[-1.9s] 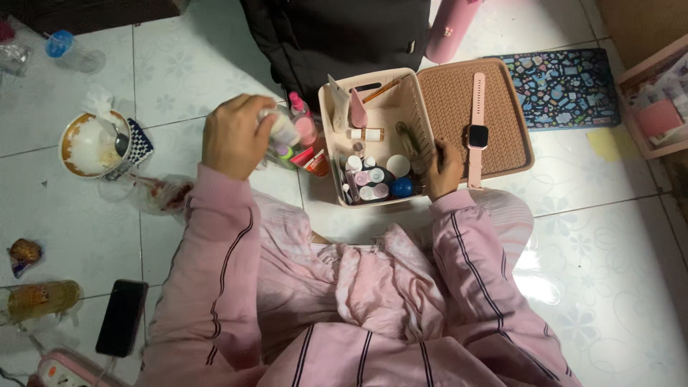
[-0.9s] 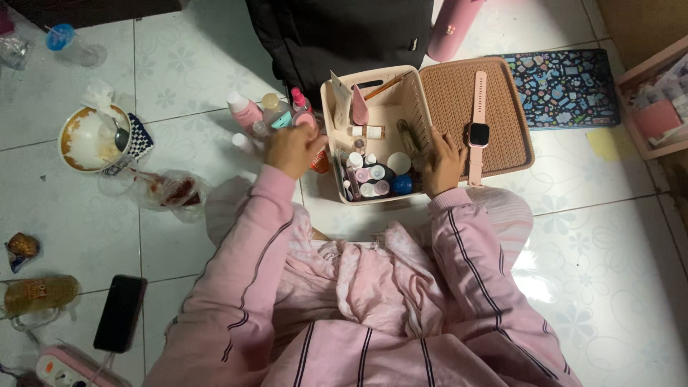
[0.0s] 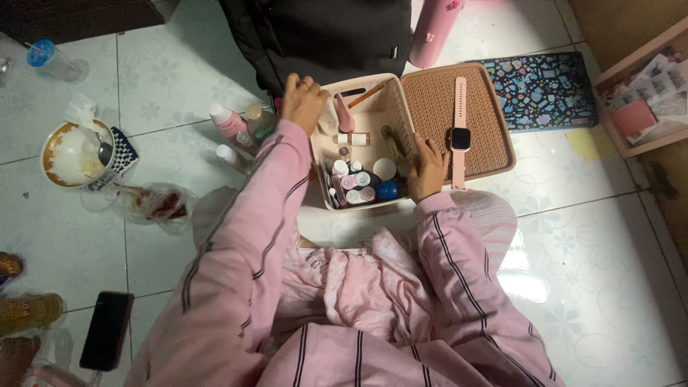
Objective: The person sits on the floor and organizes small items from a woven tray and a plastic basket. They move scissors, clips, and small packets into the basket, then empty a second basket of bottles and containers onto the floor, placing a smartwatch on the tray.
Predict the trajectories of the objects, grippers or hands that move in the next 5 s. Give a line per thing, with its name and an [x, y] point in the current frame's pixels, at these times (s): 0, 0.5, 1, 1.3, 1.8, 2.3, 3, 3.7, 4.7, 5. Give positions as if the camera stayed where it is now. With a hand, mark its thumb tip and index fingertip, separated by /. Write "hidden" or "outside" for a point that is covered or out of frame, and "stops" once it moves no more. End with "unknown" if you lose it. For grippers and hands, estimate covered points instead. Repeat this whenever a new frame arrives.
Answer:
white cosmetic tube: [327, 116] [154, 53] [200, 138] [202, 140] stops
pink cosmetic tube: [344, 114] [344, 114] [344, 114] [344, 114] [346, 119] [293, 98] [284, 189] hidden [281, 194] [281, 194]
thin orange makeup brush: [367, 96] [367, 96] [367, 96] [367, 96] [367, 96] [367, 96] [367, 96] [374, 97] [201, 160] [298, 184]
left hand: [315, 99]/[320, 94] [125, 58]/[109, 41] [187, 131]/[179, 127] [199, 125]/[189, 116] [344, 108]/[343, 101] [270, 97]/[264, 104] [269, 183]/[270, 181] [362, 120]/[367, 114] [196, 148]/[152, 127] [301, 165]/[285, 143]

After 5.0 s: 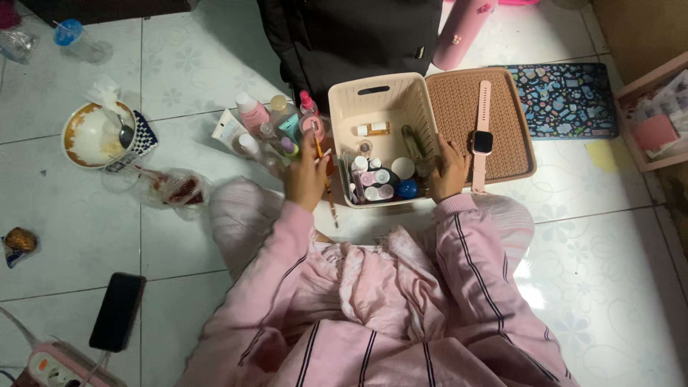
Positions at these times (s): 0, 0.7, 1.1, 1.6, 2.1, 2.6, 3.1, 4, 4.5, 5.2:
thin orange makeup brush: [324, 174] [343, 191] stops
small amber bottle with white cap: [373, 129] [373, 129] [373, 129] [379, 130] [381, 96] [333, 191] [328, 193] stops
clear greenish bottle: [413, 142] [413, 142] [413, 142] [413, 142] [413, 142] [413, 142] [413, 144] [431, 139] [350, 189] [244, 174]
left hand: [324, 157]/[310, 134] [332, 147]/[334, 131] [365, 132]/[369, 116] [362, 129]/[362, 128] [367, 112]/[357, 95] [338, 197]/[327, 189] [331, 204]/[323, 182] [328, 202]/[319, 181] [364, 209]/[348, 166] [257, 175]/[242, 163]
right hand: [439, 164]/[440, 135] [439, 163]/[439, 133] [439, 163]/[441, 135] [440, 165]/[443, 138] [419, 176]/[429, 160] [430, 164]/[437, 167] [419, 170]/[433, 158] [435, 145]/[444, 134] [361, 196]/[360, 174] [419, 199]/[421, 179]

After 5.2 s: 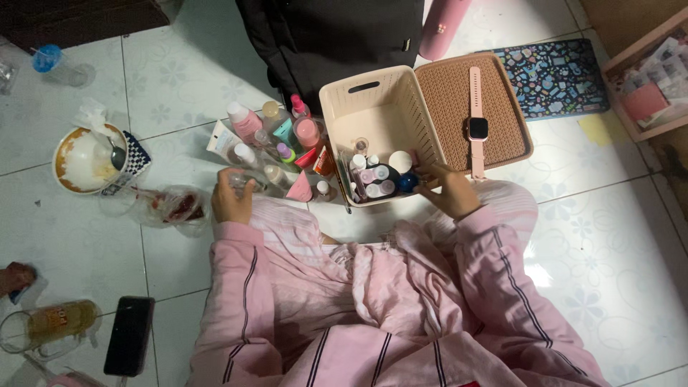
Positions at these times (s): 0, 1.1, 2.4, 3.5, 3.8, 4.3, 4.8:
bottle with round blue cap: [407, 182] [432, 214] [412, 209] stops
pink and white contact lens cases: [377, 181] [377, 181] [385, 180] [453, 99] stops
left hand: [254, 183]/[237, 172] [257, 185]/[225, 163] stops
right hand: [418, 191]/[418, 171] [442, 218]/[441, 202] [395, 195]/[389, 166] [442, 115]/[468, 92] [419, 118]/[433, 96] [380, 187]/[385, 161] [378, 194]/[390, 161]

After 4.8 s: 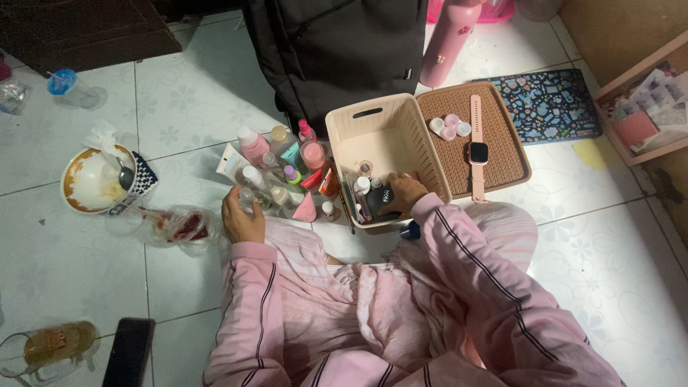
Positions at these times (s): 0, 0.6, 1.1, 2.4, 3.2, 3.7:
round black compact: [383, 200] [420, 162] [466, 163] [458, 163] stops
round shiny red compact: hidden [388, 204] [388, 204] [382, 204] [473, 157] [470, 158]
smartwatch with pink strap: [478, 153] [478, 153] [496, 151] [500, 144] stops
right hand: [380, 214]/[391, 183] [438, 159]/[439, 149] [480, 165]/[478, 164] [380, 221]/[389, 183] [461, 176]/[483, 137] [399, 200]/[396, 179]

